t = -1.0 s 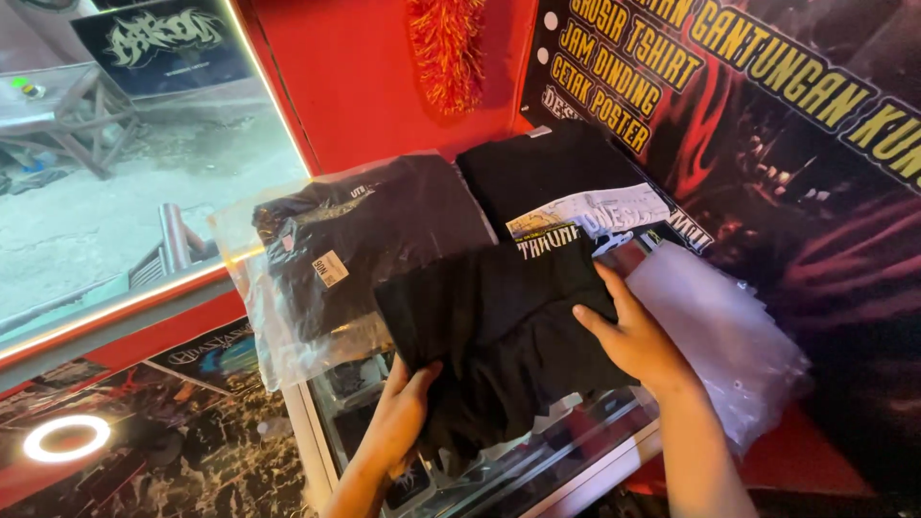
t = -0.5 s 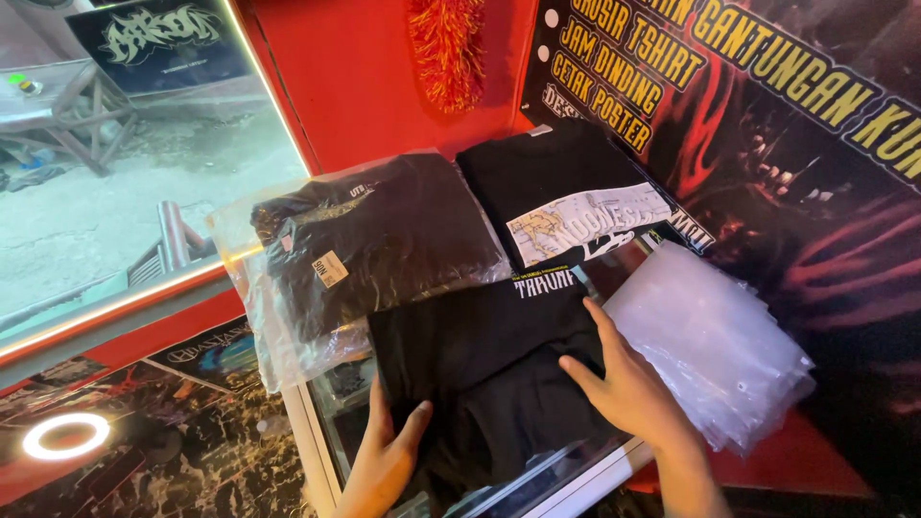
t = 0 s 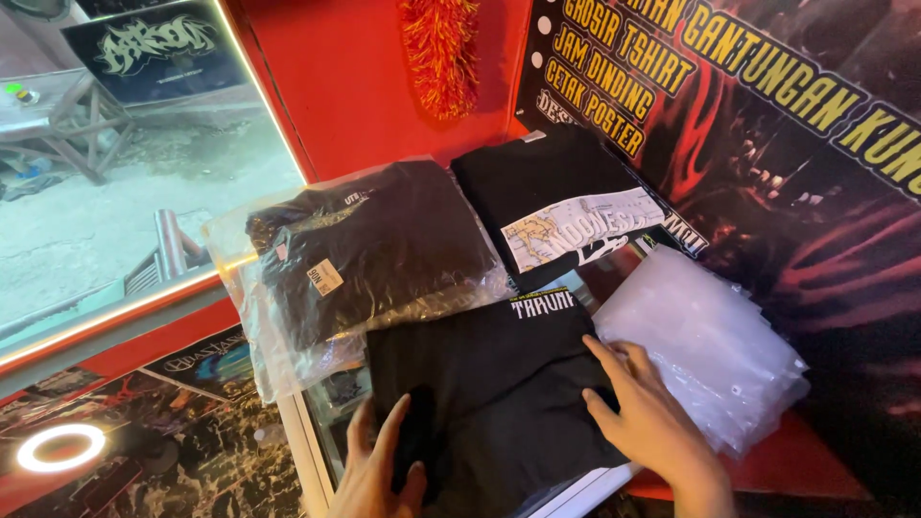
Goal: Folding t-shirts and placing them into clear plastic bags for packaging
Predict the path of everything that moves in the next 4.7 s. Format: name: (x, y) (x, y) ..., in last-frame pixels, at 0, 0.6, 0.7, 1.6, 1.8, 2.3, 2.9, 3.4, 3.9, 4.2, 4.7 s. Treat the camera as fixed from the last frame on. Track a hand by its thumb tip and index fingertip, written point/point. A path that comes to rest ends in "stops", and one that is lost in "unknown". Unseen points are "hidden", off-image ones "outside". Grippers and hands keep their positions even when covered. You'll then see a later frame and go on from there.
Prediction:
black t-shirt with TARUNI print: (492, 399) (497, 407) (496, 408) (501, 409) (501, 409) (501, 409) (501, 409) (501, 409) (501, 409) (504, 423) (493, 415)
left hand: (420, 461)/(406, 390) (503, 401)/(480, 338) (511, 389)/(497, 331) (486, 420)/(450, 361) (477, 425)/(426, 363) (499, 446)/(473, 388) (426, 375)/(382, 334) (484, 478)/(464, 411) (434, 468)/(388, 409) (430, 473)/(375, 401) (440, 474)/(402, 409)
right hand: (585, 390)/(587, 333) (552, 442)/(537, 398) (528, 389)/(520, 347) (503, 415)/(506, 355) (517, 420)/(535, 352) (506, 434)/(499, 379) (521, 336)/(538, 293) (526, 440)/(522, 382) (585, 405)/(617, 359) (595, 397)/(604, 354) (558, 395)/(550, 347)

